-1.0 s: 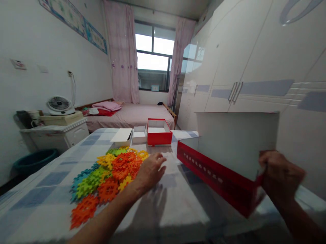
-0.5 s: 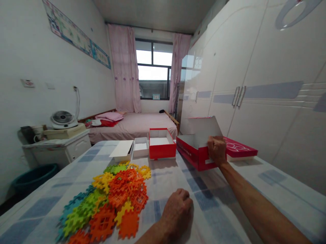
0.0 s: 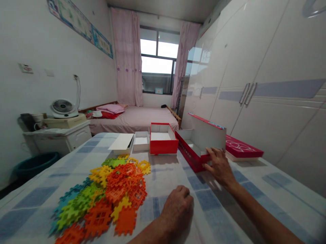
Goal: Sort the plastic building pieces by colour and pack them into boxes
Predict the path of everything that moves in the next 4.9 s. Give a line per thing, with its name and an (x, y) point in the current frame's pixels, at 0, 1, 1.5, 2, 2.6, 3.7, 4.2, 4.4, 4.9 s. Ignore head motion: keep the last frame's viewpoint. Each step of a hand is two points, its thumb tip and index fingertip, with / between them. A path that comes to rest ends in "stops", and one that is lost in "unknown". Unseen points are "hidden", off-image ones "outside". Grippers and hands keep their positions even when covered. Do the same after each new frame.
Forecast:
magenta box lid: (241, 147) hidden hidden (243, 133) (192, 131) stops
shallow beige box tray: (241, 158) (241, 158) (241, 158) (241, 158) (240, 147) hidden hidden outside hidden
bunch of purple building pieces: hidden hidden hidden (231, 148) (237, 151) hidden hidden (239, 215) (149, 183)
left hand: (190, 205)/(192, 207) (190, 204)/(194, 207) (188, 204)/(193, 204) (189, 203)/(193, 205) (189, 204)/(194, 205) (190, 207)/(194, 208) (192, 225)/(184, 196) (168, 210)/(162, 190) (151, 210)/(139, 193)

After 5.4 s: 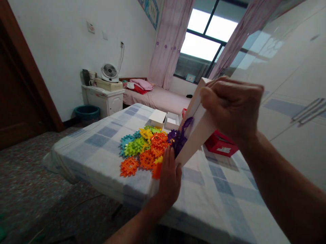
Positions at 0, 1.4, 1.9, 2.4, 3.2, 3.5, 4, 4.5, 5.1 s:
shallow beige box tray: (194, 125) (259, 160) (283, 210) (268, 180) (257, 158) stops
bunch of purple building pieces: (179, 138) (176, 155) (176, 155) (176, 155) (176, 155) (176, 155) (176, 155) (176, 155) (188, 157)
pile of multicoloured building pieces: (144, 149) (144, 149) (144, 149) (144, 149) (144, 149) (144, 149) (147, 149) (152, 146) (156, 147)
left hand: (178, 165)/(174, 150) (208, 183)/(213, 185) (219, 194)/(220, 195) (211, 192)/(221, 192) (209, 194)/(214, 193) (199, 185)/(205, 180) (142, 152)/(130, 139) (173, 158)/(166, 141) (190, 157)/(190, 154)

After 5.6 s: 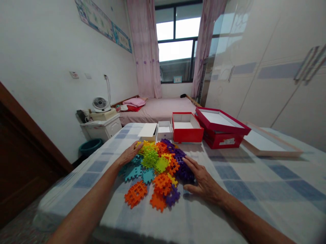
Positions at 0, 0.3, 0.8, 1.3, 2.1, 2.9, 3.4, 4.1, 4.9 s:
bunch of purple building pieces: (182, 166) (182, 164) (188, 162) (202, 177) (200, 162) (190, 149) stops
pile of multicoloured building pieces: (154, 169) (156, 170) (163, 174) (165, 173) (170, 176) (166, 175) (170, 177) (177, 182) (180, 170)
left hand: (142, 143)/(140, 142) (153, 146)/(149, 140) (171, 150)/(171, 140) (196, 154)/(196, 152) (183, 147)/(182, 149) (127, 158)/(123, 154) (152, 152)/(148, 149) (189, 157)/(188, 149) (166, 201)/(165, 171)
right hand: (184, 186)/(183, 159) (185, 189)/(182, 159) (188, 175)/(187, 155) (204, 161)/(199, 156) (205, 154)/(203, 149) (204, 156)/(204, 149) (204, 156)/(204, 149) (203, 157)/(203, 149) (179, 204)/(171, 180)

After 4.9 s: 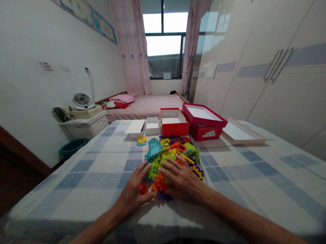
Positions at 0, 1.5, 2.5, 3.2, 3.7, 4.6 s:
pile of multicoloured building pieces: (167, 163) (177, 167) (173, 165) stops
left hand: (154, 191)/(152, 164) (170, 148)/(173, 142) (157, 139)/(160, 138) outside/(201, 220) (179, 187)/(186, 185) (168, 146)/(166, 139)
right hand: (165, 192)/(157, 171) (200, 148)/(195, 146) (199, 150)/(194, 147) (199, 148)/(194, 146) stops

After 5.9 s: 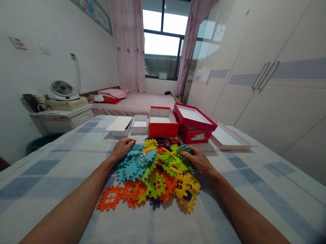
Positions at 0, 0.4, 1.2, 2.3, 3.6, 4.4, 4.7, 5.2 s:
teal building piece: (185, 148) (183, 148) (185, 149) (188, 151) stops
small bunch of lime green building pieces: (174, 161) (174, 161) (174, 161) (174, 161) (168, 161) (185, 142) (186, 142) (218, 153)
right hand: (181, 153)/(181, 154) (185, 148)/(183, 155) (187, 149)/(184, 149) (189, 165)/(183, 155) (169, 163)/(163, 154) (188, 146)/(187, 142) (188, 147)/(187, 141) (219, 157)/(218, 152)

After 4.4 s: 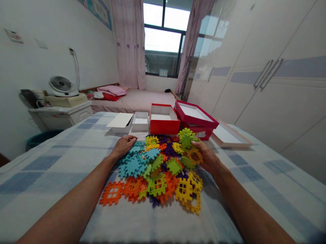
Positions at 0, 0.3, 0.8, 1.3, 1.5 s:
small bunch of lime green building pieces: (187, 139) (189, 139) (219, 150) (223, 157) (223, 157)
right hand: (190, 143)/(189, 139) (190, 144)/(189, 138) (220, 154)/(219, 149) (195, 158)/(193, 156) (191, 159)/(190, 159)

